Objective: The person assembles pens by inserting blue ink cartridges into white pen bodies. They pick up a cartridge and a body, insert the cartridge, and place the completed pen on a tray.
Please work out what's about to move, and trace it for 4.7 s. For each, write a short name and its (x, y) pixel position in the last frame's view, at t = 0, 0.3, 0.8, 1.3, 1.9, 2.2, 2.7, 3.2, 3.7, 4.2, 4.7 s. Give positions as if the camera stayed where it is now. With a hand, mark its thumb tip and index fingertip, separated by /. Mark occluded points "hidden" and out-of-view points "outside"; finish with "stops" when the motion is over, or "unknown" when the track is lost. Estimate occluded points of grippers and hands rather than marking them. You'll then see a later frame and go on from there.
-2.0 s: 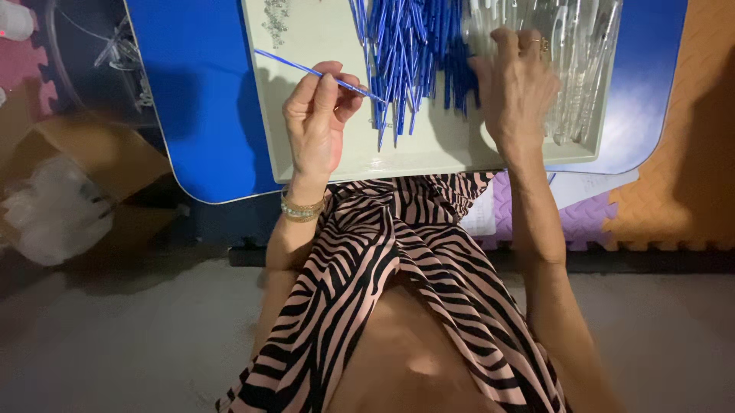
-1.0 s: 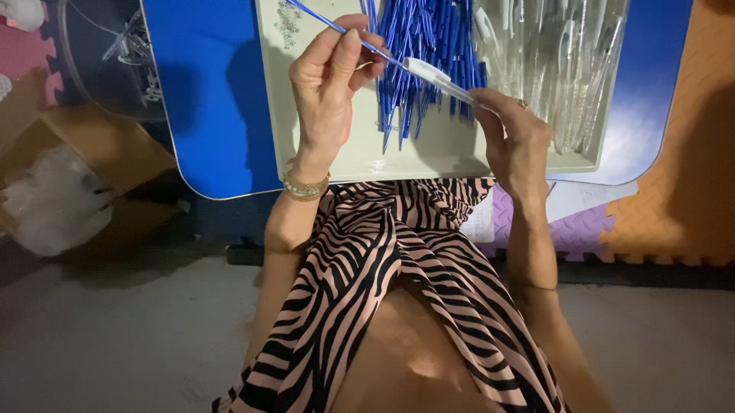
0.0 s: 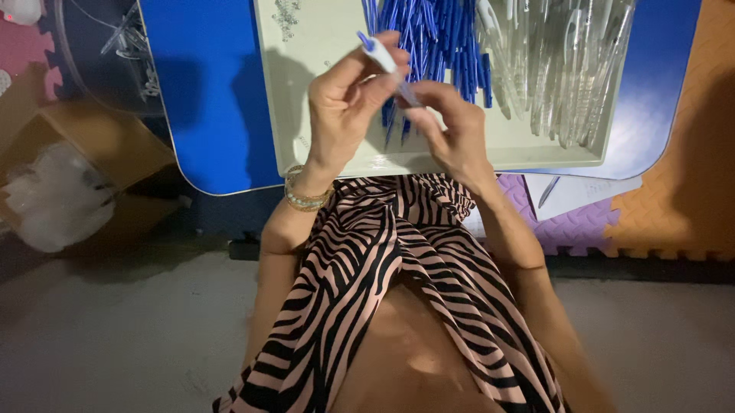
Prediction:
blue ink cartridge: (388, 71) (367, 77) (346, 80) hidden hidden hidden hidden hidden hidden hidden hidden
clear pen body with white clip: (390, 72) (363, 69) (340, 71) (364, 64) (425, 92) (439, 103) (435, 108) (434, 108) (432, 115) (432, 113) (419, 102)
blue pen plunger: hidden hidden hidden (419, 79) (509, 39) (502, 46) (490, 59) (478, 75) (472, 88) (456, 95) (434, 85)
left hand: (395, 81)/(393, 42) (360, 66)/(362, 28) (332, 63)/(335, 24) (369, 79)/(377, 43) (424, 105)/(438, 63) (433, 116)/(451, 78) (434, 119)/(450, 80) (431, 119)/(449, 81) (438, 133)/(453, 89) (439, 127)/(451, 88) (414, 116)/(434, 83)
right hand: (409, 114)/(407, 93) (383, 94)/(395, 82) (382, 90)/(405, 73) (422, 84)/(421, 81) (483, 57)/outside (509, 38)/outside (485, 53)/(514, 17) (484, 60)/(501, 45) (470, 80)/(488, 65) (482, 82)/(479, 72) (453, 105)/(443, 65)

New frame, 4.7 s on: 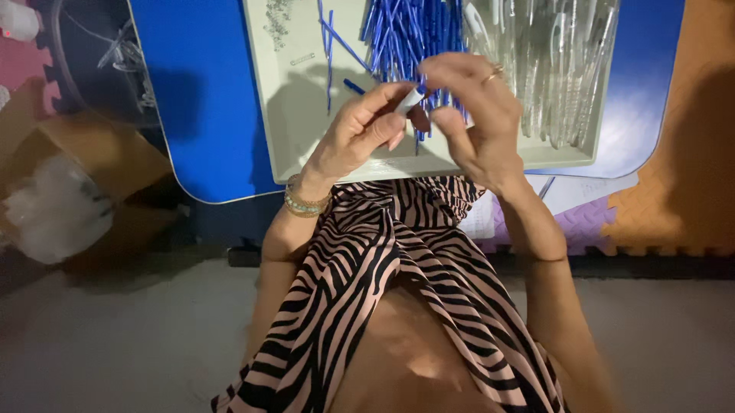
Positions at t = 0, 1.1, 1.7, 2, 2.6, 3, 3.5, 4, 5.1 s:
blue ink cartridge: (349, 49) (349, 49) (344, 41) (352, 79) (321, 98) (326, 94) (260, 93) (234, 103) (309, 86)
small metal spring: hidden (299, 153) (299, 153) (299, 153) (299, 153) (299, 153) (299, 153) hidden (378, 115)
left hand: (400, 120)/(420, 88) (121, 49)/(123, 67) (318, 123)/(316, 107) (341, 98)/(333, 68) (295, 87)/(305, 85) (317, 89)/(309, 77) (249, 89)/(219, 66) (216, 99)/(179, 76) (297, 84)/(271, 44)
right hand: (436, 108)/(425, 70) (416, 102)/(418, 92) (361, 39)/(359, 37) (350, 91)/(359, 71) (463, 106)/(472, 92) (463, 91)/(473, 89) (381, 99)/(374, 86) (320, 151)/(306, 137) (386, 116)/(403, 116)

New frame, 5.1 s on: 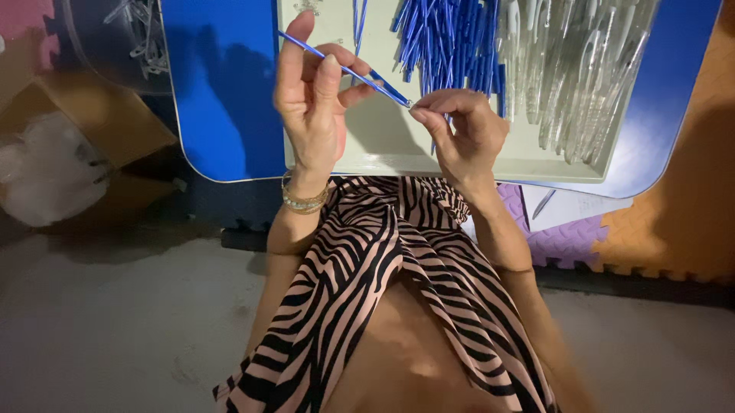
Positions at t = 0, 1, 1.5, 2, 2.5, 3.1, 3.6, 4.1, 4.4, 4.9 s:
blue ink cartridge: (343, 69) (366, 65) (376, 57) (382, 60) (403, 62) (388, 50) (380, 26) (378, 26) (392, 34) (415, 86)
small metal spring: (412, 107) (423, 112) (439, 106) (440, 108) (435, 99) (428, 99) (420, 66) (420, 67) (420, 69) hidden
clear pen body with white clip: hidden hidden hidden hidden hidden hidden (469, 103) (459, 106) (445, 104) (412, 78)
left hand: (332, 65)/(310, 19) (354, 60)/(343, 13) (369, 54)/(361, 7) (377, 57)/(371, 10) (409, 76)/(409, 32) (391, 56)/(384, 13) (368, 24)/(372, 1) (367, 23)/outside (388, 33)/outside (422, 83)/(419, 34)
right hand: (417, 109)/(436, 111) (424, 118)/(448, 115) (443, 118)/(466, 111) (443, 118)/(466, 110) (423, 108)/(449, 98) (503, 103)/(516, 93) (485, 126)/(491, 109) (475, 128)/(478, 113) (461, 130)/(462, 114) (425, 117)/(425, 107)

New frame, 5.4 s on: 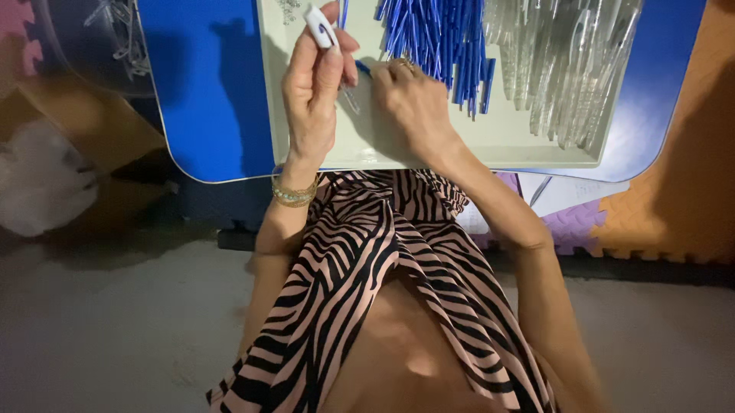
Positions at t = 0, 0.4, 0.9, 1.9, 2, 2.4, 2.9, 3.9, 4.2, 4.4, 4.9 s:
blue pen plunger: (370, 71) (426, 75) (435, 72) (513, 63) (507, 66) (492, 75) (482, 85) (464, 87) (474, 89) (475, 90) (475, 81)
clear pen body with white clip: (333, 57) (363, 58) (381, 82) (426, 100) (425, 100) (433, 108) (439, 109) (442, 105) (446, 111) (446, 112) (447, 105)
left hand: (335, 53)/(333, 10) (360, 73)/(359, 30) (413, 104)/(411, 56) (440, 117)/(450, 72) (440, 118)/(451, 72) (439, 124)/(456, 79) (444, 127)/(458, 89) (441, 118)/(465, 92) (439, 116)/(473, 101) (439, 118)/(468, 114) (439, 108)/(467, 103)
right hand: (388, 88)/(380, 64) (429, 79)/(425, 67) (435, 81)/(432, 69) (535, 57)/(539, 46) (528, 60)/(532, 50) (503, 65)/(510, 46) (500, 76)/(502, 58) (480, 93)/(467, 85) (479, 84)/(475, 75) (479, 87)/(474, 87) (484, 81)/(485, 75)

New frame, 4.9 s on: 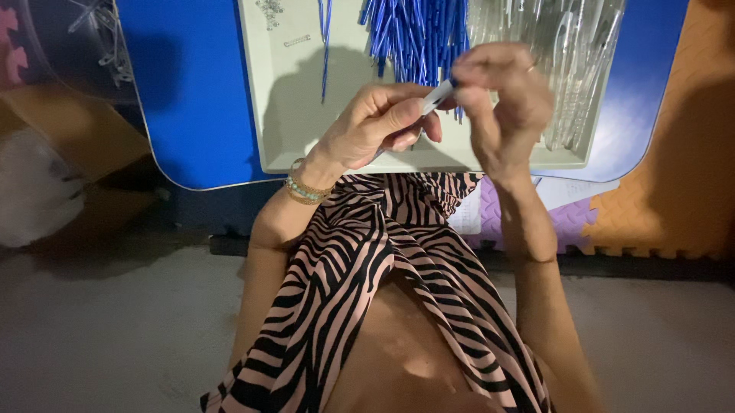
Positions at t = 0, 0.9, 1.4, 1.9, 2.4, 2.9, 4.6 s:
blue pen plunger: (452, 81) (414, 74) (396, 70) (412, 61) (437, 63) hidden hidden
clear pen body with white clip: (427, 106) (439, 103) (389, 86) (401, 83) (413, 89) (396, 94) hidden
left hand: (420, 109)/(448, 104) (432, 108)/(455, 104) (384, 91)/(407, 75) (393, 103)/(415, 86) (400, 101)/(420, 75) (390, 107)/(408, 88) (122, 20)/(123, 11)
right hand: (463, 81)/(464, 75) (474, 77)/(470, 81) (492, 73)/(480, 73) (410, 104)/(413, 66) (450, 74)/(449, 39) (422, 94)/(420, 71) (456, 84)/(455, 61)

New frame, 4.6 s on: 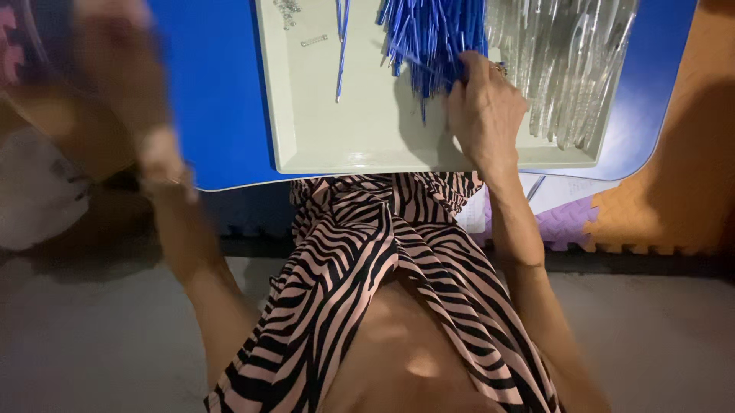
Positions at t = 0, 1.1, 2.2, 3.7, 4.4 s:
blue ink cartridge: (442, 72) (296, 76) (347, 68) (337, 20) (366, 25)
small metal spring: (314, 40) hidden (412, 95) (399, 65) hidden
clear pen body with white clip: hidden hidden hidden (439, 98) (412, 96)
left hand: (131, 14)/(132, 5) (264, 73)/(262, 55) (323, 62)/(322, 35) (339, 27)/outside (382, 51)/(382, 17)
right hand: (466, 81)/(465, 57) (313, 42)/(311, 25) (400, 101)/(411, 95) (453, 112)/(452, 95) (424, 115)/(422, 104)

